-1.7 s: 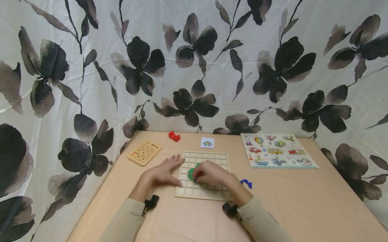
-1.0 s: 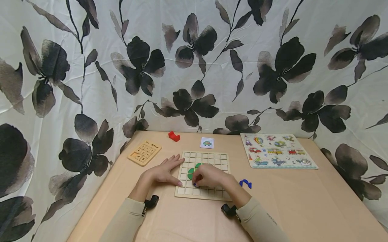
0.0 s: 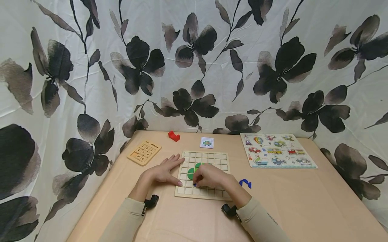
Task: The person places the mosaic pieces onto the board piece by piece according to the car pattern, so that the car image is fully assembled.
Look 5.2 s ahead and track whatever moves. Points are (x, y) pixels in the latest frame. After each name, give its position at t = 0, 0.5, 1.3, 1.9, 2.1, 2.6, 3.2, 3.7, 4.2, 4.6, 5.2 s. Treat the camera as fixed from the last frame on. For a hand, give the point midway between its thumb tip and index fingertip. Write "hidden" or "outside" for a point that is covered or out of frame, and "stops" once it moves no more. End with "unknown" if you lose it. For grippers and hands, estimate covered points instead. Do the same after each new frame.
blue semicircle mosaic piece: (241, 184) (241, 184) (241, 184) (241, 184) (241, 184) (241, 184) (240, 183) (239, 181) (238, 181) (237, 180) (232, 169)
right hand: (193, 188) (193, 185) (219, 167) (232, 170) (236, 172) (239, 183) (239, 184) (237, 182) (238, 182) (237, 181) (232, 172)

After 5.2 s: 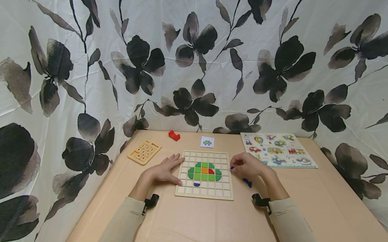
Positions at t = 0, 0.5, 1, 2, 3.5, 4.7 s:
blue semicircle mosaic piece: (232, 168) (228, 166) (217, 164) (198, 174) (196, 180) (195, 181)
right hand: (232, 171) (227, 167) (215, 167) (197, 176) (195, 182) (194, 184)

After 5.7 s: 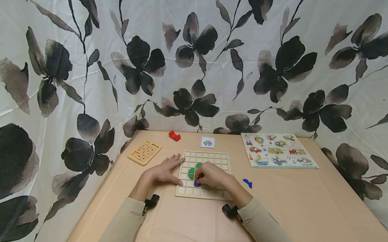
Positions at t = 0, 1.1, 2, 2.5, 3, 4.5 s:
blue semicircle mosaic piece: (246, 181) (246, 181) (246, 181) (246, 181) (245, 180) (238, 174)
right hand: (194, 184) (213, 173) (237, 173) (244, 181) (245, 181) (238, 175)

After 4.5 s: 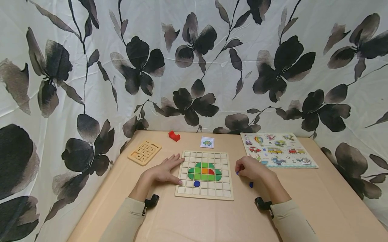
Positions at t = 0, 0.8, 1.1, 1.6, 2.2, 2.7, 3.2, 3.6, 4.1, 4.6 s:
blue semicircle mosaic piece: (238, 173) (229, 159) (225, 161) (213, 170) (212, 181) (210, 186) stops
right hand: (237, 175) (228, 161) (223, 162) (212, 170) (210, 181) (210, 186) (210, 187) (210, 188) (210, 187) (223, 174)

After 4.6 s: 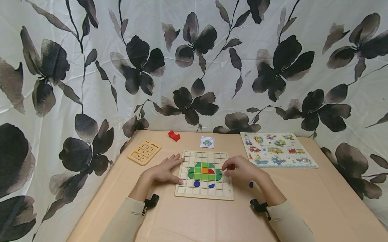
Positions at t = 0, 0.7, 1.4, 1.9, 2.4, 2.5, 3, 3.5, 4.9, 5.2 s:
blue semicircle mosaic piece: (251, 184) (251, 184) (251, 184) (250, 184) (247, 183) (246, 183) (246, 182) (245, 180) (235, 171) (231, 168)
right hand: (223, 174) (243, 172) (252, 183) (249, 184) (244, 185) (244, 186) (246, 184) (245, 182) (235, 173) (230, 170)

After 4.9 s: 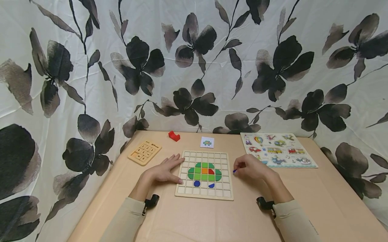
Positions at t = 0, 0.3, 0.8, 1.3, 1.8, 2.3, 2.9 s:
blue semicircle mosaic piece: (235, 171) (231, 168) (218, 170) (209, 173) (208, 177) (209, 181) (210, 184)
right hand: (235, 173) (230, 170) (217, 171) (208, 174) (207, 178) (208, 182) (208, 184)

